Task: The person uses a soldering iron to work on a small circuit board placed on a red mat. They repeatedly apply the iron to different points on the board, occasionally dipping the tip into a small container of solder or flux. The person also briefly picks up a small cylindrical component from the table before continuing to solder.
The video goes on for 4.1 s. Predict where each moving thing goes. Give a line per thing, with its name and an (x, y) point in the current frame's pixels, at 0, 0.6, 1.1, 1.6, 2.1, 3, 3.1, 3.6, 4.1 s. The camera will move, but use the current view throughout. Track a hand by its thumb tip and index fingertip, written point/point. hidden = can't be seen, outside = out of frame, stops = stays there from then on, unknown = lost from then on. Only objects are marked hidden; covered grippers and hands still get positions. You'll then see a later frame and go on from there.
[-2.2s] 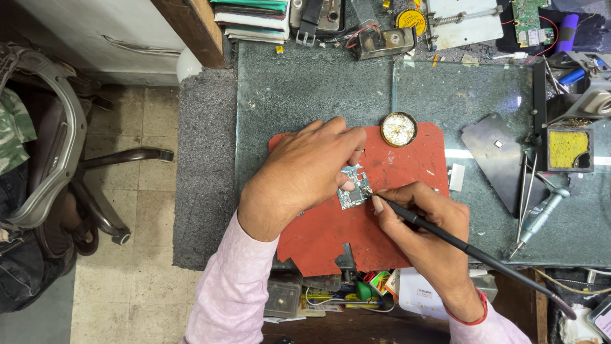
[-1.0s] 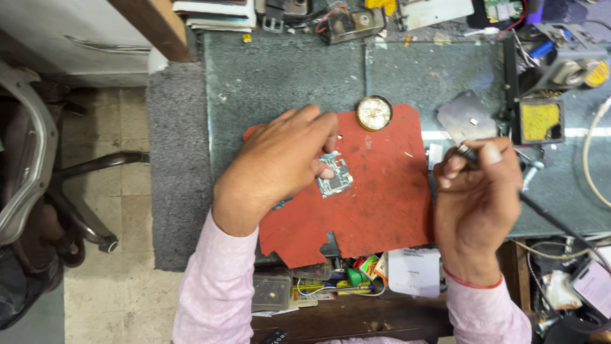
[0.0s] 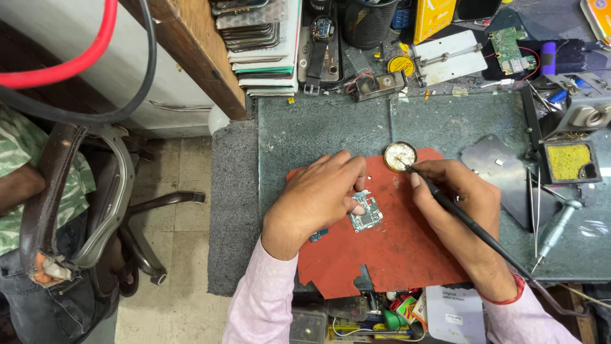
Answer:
right hand: (417, 179)/(420, 168) (417, 182)/(421, 177) (415, 182)/(418, 175) (422, 197)/(419, 188) (399, 219)/(401, 211) (384, 223)/(387, 215) stops

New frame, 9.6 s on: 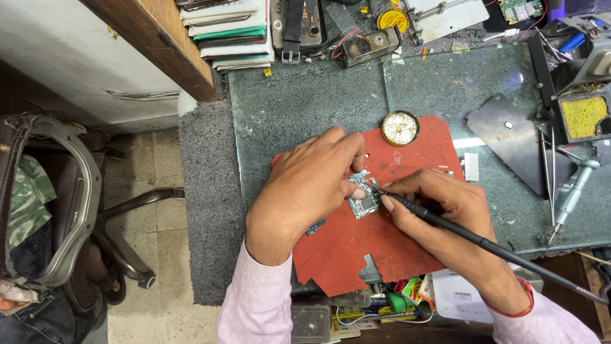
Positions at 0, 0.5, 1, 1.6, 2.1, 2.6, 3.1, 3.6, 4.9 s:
right hand: (390, 205)/(390, 194) (390, 204)/(389, 192) (390, 205)/(391, 195) (391, 205)/(394, 198) (392, 206)/(395, 200) (407, 198)/(407, 193) (404, 206)/(403, 198) (402, 205)/(402, 198) (398, 211)/(398, 199)

